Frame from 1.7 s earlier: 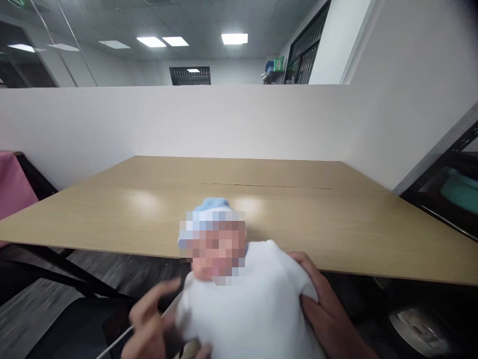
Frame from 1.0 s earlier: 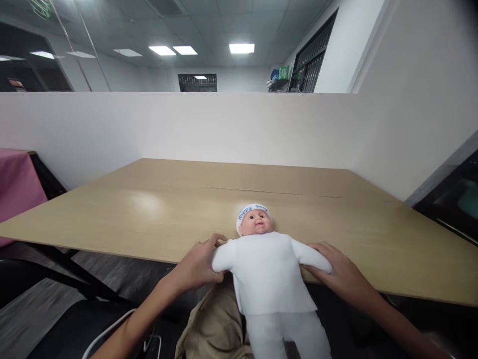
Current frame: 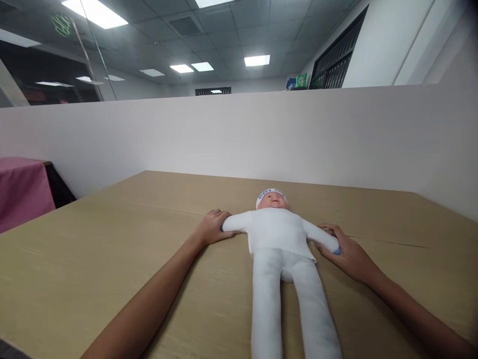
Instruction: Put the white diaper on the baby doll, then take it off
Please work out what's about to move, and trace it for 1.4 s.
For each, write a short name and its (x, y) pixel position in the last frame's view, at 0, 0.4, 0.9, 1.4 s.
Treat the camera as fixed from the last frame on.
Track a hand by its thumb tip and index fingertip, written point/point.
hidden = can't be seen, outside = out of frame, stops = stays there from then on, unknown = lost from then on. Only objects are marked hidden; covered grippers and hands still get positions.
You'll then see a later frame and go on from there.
baby doll in white outfit: (279, 244) (276, 227) (275, 221) (274, 220)
left hand: (238, 233)/(232, 221) (239, 217)/(234, 205) (236, 214)/(233, 203) (227, 216)/(225, 205)
right hand: (317, 245)/(319, 229) (312, 227)/(314, 215) (312, 224)/(317, 214) (324, 234)/(329, 221)

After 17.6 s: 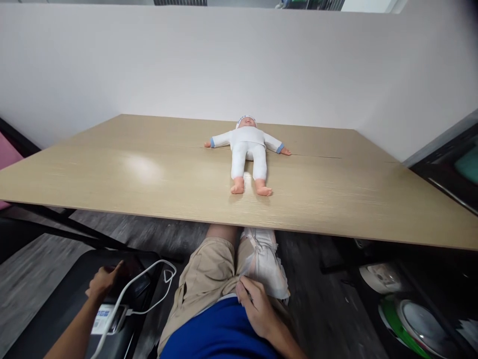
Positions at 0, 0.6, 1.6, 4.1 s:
white diaper: (261, 261) (261, 261) (261, 261) (245, 221)
left hand: (127, 256)/(114, 274) (131, 268)/(117, 271) (118, 281)/(116, 286) (221, 223)/(227, 225)
right hand: (238, 283)/(240, 301) (242, 282)/(239, 303) (271, 271)/(266, 276) (240, 227)/(235, 201)

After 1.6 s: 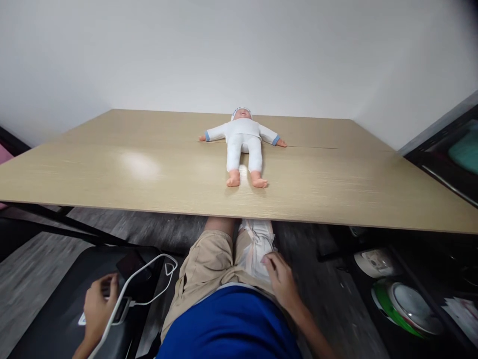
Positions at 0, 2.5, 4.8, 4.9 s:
baby doll in white outfit: (243, 138) (243, 138) (231, 113) (231, 113)
white diaper: (255, 251) (241, 213) hidden (239, 162)
left hand: (118, 275)/(117, 280) (216, 216)/(223, 217) (249, 105)/(252, 97) (249, 110)/(252, 99)
right hand: (267, 260)/(263, 266) (236, 219)/(231, 194) unknown

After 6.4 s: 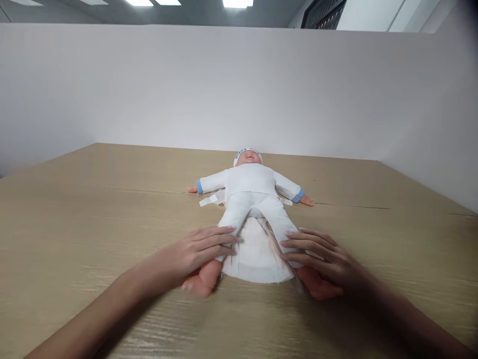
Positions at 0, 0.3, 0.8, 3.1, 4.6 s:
baby doll in white outfit: (252, 194) (252, 194) (253, 195) (250, 207) (250, 207)
white diaper: (255, 247) (255, 247) (255, 247) (249, 218) (256, 232)
left hand: (216, 266)/(241, 257) (217, 266)/(243, 256) (215, 268)/(244, 255) (234, 187)/(235, 197) (278, 200)/(273, 197)
right hand: (306, 271)/(285, 259) (306, 272)/(285, 259) (307, 268)/(287, 259) (267, 200)/(261, 203) (294, 224)/(298, 227)

